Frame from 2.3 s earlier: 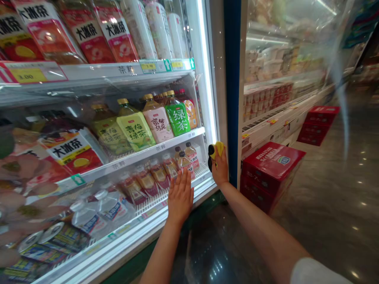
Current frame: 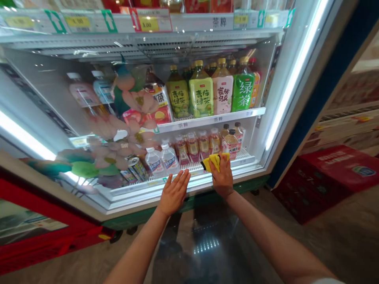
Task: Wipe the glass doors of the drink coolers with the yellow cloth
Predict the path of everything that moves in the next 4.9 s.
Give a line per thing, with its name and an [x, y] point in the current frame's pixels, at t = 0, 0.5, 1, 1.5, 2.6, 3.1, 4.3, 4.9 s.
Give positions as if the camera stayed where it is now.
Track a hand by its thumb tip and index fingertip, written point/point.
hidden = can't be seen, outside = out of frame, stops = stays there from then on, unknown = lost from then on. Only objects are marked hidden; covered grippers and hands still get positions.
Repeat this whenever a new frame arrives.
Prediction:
yellow cleaning cloth: [216, 163] [192, 164] [182, 172] [166, 182] [131, 192] [117, 195] [96, 209] [135, 206]
left hand: [185, 188]/[191, 174] [165, 190]/[169, 176] [153, 192]/[156, 178] [139, 199]/[144, 182] [107, 212]/[92, 200] [97, 218]/[80, 206] [67, 243]/[44, 230] [108, 222]/[95, 209]
right hand: [214, 170]/[207, 162] [191, 174]/[183, 170] [179, 180]/[172, 180] [162, 189]/[157, 189] [124, 204]/[121, 202] [110, 206]/[105, 205] [84, 221]/[77, 218] [126, 219]/[120, 219]

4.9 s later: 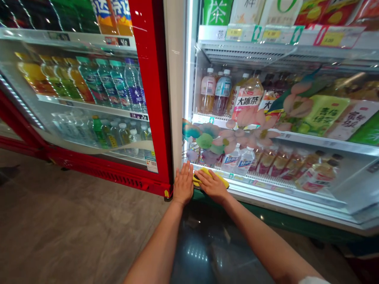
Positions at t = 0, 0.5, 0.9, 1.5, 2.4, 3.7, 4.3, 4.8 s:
yellow cleaning cloth: [210, 178] [232, 178] [255, 175] [295, 196] [333, 193] hidden [361, 177] [314, 158]
left hand: [190, 179]/[192, 165] [209, 176]/[217, 163] [225, 178]/[237, 166] [261, 189]/[280, 183] [296, 195]/[322, 192] [305, 194]/[333, 188] [292, 182]/[316, 174] [264, 171]/[282, 160]
right hand: [201, 184]/[197, 181] [226, 184]/[222, 181] [251, 182]/[245, 179] [287, 200]/[277, 196] [328, 199]/[335, 186] unknown

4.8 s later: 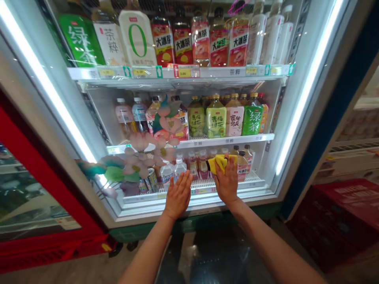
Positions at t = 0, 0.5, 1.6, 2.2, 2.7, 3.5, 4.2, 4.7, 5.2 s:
yellow cleaning cloth: [221, 163] [186, 170] [137, 184] [101, 171] [79, 157] [95, 151] [157, 139] [191, 137] [224, 134]
left hand: [188, 189]/[192, 176] [160, 191]/[156, 178] [117, 203]/[101, 191] [92, 209]/[71, 197] [79, 198]/[49, 183] [93, 185]/[72, 166] [143, 170]/[131, 149] [171, 160]/[164, 139] [193, 154]/[191, 132]
right hand: [217, 175]/[213, 165] [183, 179]/[177, 176] [125, 198]/[123, 195] [88, 187]/[85, 185] [62, 175]/[66, 174] [88, 167]/[77, 163] [156, 151]/[145, 143] [188, 149]/[178, 137] [221, 144]/[215, 128]

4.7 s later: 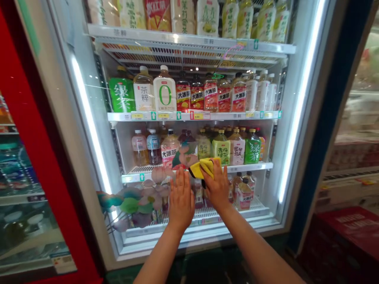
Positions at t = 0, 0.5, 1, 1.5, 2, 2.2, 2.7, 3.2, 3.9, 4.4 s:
yellow cleaning cloth: [205, 168] [234, 166] [263, 166] [283, 160] [296, 157] [304, 129] [281, 125] [263, 118] [220, 140] [198, 138]
left hand: [189, 190]/[187, 173] [208, 184]/[209, 167] [232, 181]/[237, 163] [253, 177]/[263, 159] [264, 174]/[275, 156] [265, 166]/[277, 148] [252, 160]/[260, 140] [228, 153]/[231, 134] [192, 158]/[190, 139] [173, 167]/[168, 146]
right hand: [203, 179]/[195, 169] [231, 174]/[227, 161] [254, 171]/[261, 158] [275, 164]/[283, 152] [289, 159]/[296, 147] [293, 139]/[299, 127] [275, 136]/[278, 124] [258, 131]/[258, 115] [217, 147]/[210, 140] [194, 148]/[185, 145]

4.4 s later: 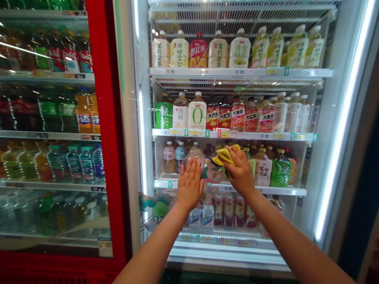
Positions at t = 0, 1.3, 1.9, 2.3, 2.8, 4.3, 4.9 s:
yellow cleaning cloth: [227, 155] [169, 163] [158, 154] [143, 144] [135, 118] [208, 96] [253, 116]
left hand: [202, 178]/[200, 160] [156, 182]/[146, 165] [141, 184]/[131, 167] [137, 179]/[125, 161] [126, 156]/[113, 134] [176, 131]/[172, 109] [209, 130]/[211, 109]
right hand: [223, 164]/[215, 160] [159, 169]/[156, 168] [144, 160]/[143, 160] [126, 152]/[128, 153] [123, 128]/[123, 127] [205, 110]/[196, 96] [244, 125]/[240, 109]

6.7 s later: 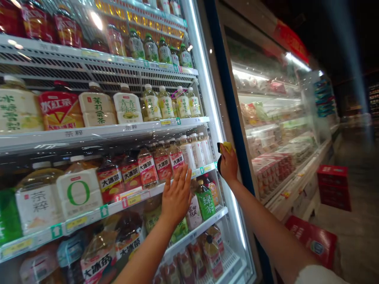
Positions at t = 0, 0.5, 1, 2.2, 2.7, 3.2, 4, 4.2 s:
yellow cleaning cloth: [225, 151] [220, 143] [196, 148] [137, 148] [90, 159] [30, 174] outside outside
left hand: [189, 190]/[191, 169] [192, 182]/[193, 162] [176, 175]/[175, 156] [100, 200]/[93, 175] [34, 227]/[21, 197] outside outside outside
right hand: [224, 157]/[220, 146] [220, 148]/[215, 140] [197, 155]/[187, 148] [139, 162]/[120, 150] [92, 172]/[68, 164] [26, 194]/outside outside outside

